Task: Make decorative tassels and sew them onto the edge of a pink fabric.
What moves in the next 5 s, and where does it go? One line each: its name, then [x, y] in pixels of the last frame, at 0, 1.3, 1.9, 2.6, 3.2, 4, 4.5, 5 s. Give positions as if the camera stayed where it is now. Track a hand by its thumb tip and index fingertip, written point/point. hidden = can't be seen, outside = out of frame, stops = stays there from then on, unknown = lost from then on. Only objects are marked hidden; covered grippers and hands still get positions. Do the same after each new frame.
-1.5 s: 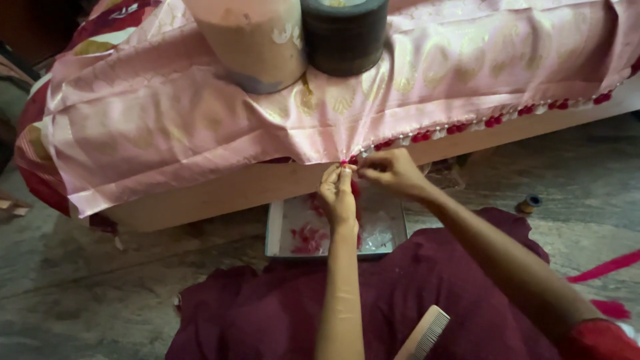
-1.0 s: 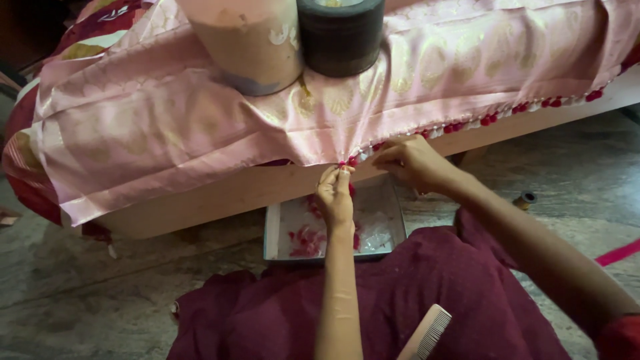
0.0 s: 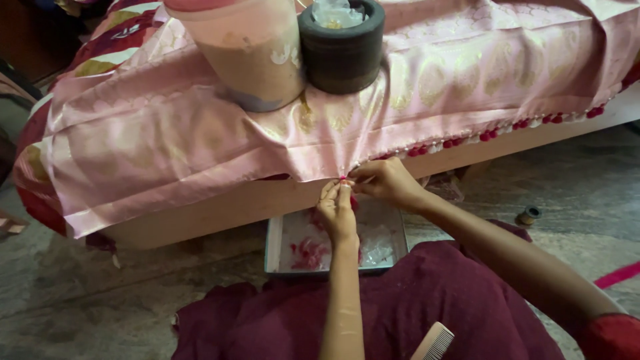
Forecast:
right hand: [357, 185]/[352, 177] [345, 175]/[339, 171] [369, 192]/[361, 187] [365, 188]/[362, 182] [359, 175]/[358, 172] [361, 173]/[356, 175] [362, 177]/[361, 177] [357, 182]/[353, 173]

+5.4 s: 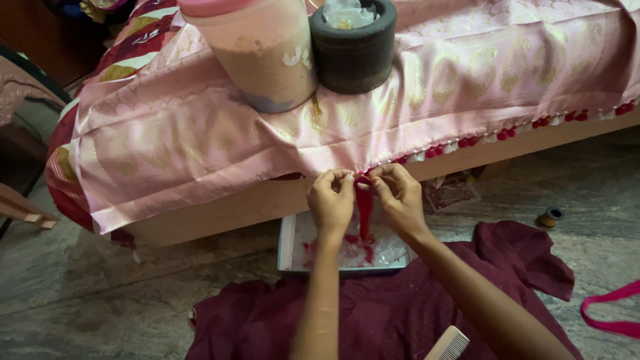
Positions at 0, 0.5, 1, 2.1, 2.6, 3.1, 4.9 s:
left hand: [355, 175]/[355, 174] [348, 177]/[344, 180] [347, 177]/[344, 178] [363, 171]/[357, 171] [357, 171]/[355, 169] [345, 164]/[352, 165] [354, 197]/[356, 200]
right hand: [374, 179]/[371, 176] [375, 176]/[372, 175] [377, 177]/[373, 176] [370, 170]/[368, 165] [371, 176]/[367, 171] [383, 162]/[382, 161] outside

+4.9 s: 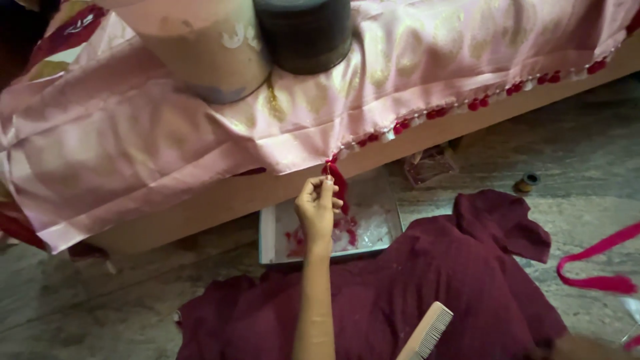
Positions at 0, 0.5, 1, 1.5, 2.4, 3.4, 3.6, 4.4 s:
magenta thread bundle with needle: [340, 187] [340, 187] [340, 187] [340, 187] [340, 187] [340, 187] [340, 187] [340, 218]
large black-handled scissors: hidden [413, 226] [404, 216] [417, 220] [403, 211] [410, 209] [416, 214] [428, 171]
left hand: [325, 179]/[328, 182] [320, 181]/[325, 183] [322, 182]/[325, 186] [322, 173]/[313, 167] [327, 178]/[325, 173] [326, 175]/[323, 170] [323, 173]/[322, 164] [335, 176]/[343, 175]
right hand: [521, 359]/[527, 351] [444, 260]/[447, 260] [432, 245]/[434, 244] [445, 249]/[449, 252] [429, 236]/[430, 234] [433, 234]/[436, 227] [447, 241]/[455, 233] [458, 197]/[460, 182]

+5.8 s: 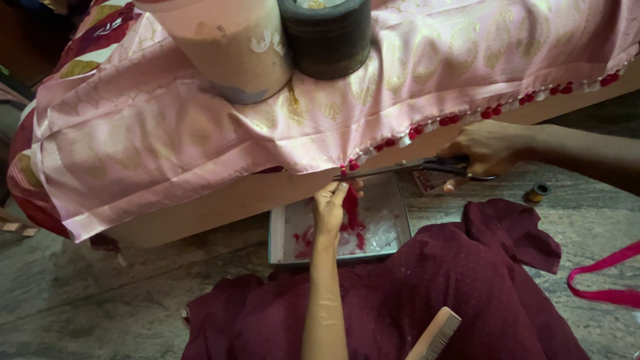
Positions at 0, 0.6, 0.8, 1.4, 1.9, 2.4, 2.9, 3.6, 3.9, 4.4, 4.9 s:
magenta thread bundle with needle: [350, 206] [349, 208] [350, 208] [351, 205] [368, 198] [341, 208] [393, 216] [430, 257] [430, 257] [431, 250] [431, 250]
large black-handled scissors: [418, 167] [419, 168] [417, 169] [455, 271] hidden hidden hidden hidden hidden hidden hidden
left hand: [344, 182]/[355, 181] [344, 181]/[354, 181] [343, 181]/[353, 181] [338, 185]/[348, 184] [356, 189]/[370, 188] [333, 199]/[343, 197] [381, 204]/[393, 203] [325, 193]/[320, 186] [321, 165]/[321, 175] [318, 157]/[328, 152] [340, 165]/[339, 163]
right hand: [450, 194]/[449, 172] [452, 199]/[459, 177] [450, 200]/[455, 178] [475, 292]/[491, 289] [436, 303]/[414, 277] [410, 256]/[409, 268] [408, 260]/[409, 235] [471, 281]/[477, 271] [468, 286]/[475, 271] unknown

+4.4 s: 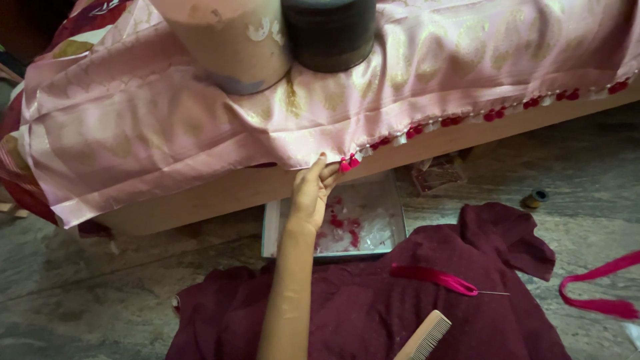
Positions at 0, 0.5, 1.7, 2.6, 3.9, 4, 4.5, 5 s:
pink satin fabric with tassel edge: [310, 104] [305, 108] [292, 102] [310, 104] [318, 100] [317, 99] [312, 107] [316, 107]
left hand: [317, 158]/[327, 153] [339, 168]/[339, 166] [333, 173]/[333, 167] [315, 169]/[329, 162] [343, 152]/[360, 153] [362, 154]/[369, 153] [367, 170]/[377, 170] [366, 182]/[365, 170]

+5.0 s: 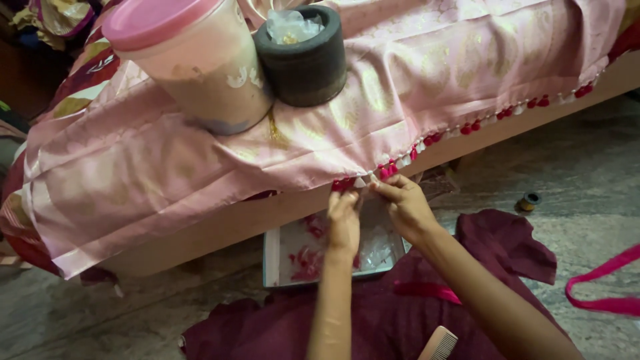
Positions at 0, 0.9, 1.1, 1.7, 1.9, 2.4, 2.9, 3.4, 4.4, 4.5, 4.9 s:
left hand: [357, 198]/[355, 186] [317, 190]/[352, 183] [317, 188]/[356, 182] [318, 190]/[357, 185] [319, 190]/[360, 180] [341, 186]/[354, 182] [347, 190]/[345, 181] [354, 187]/[356, 184] [366, 190]/[363, 186] [364, 196]/[358, 185] [321, 185]/[328, 177]
right hand: [379, 183]/[381, 182] [407, 186]/[363, 176] [408, 187]/[365, 175] [406, 185]/[364, 172] [404, 186]/[364, 172] [398, 180]/[369, 182] [388, 168]/[383, 169] [391, 172]/[389, 168] [439, 147]/[424, 152] [456, 131]/[437, 142] [514, 108]/[486, 104]

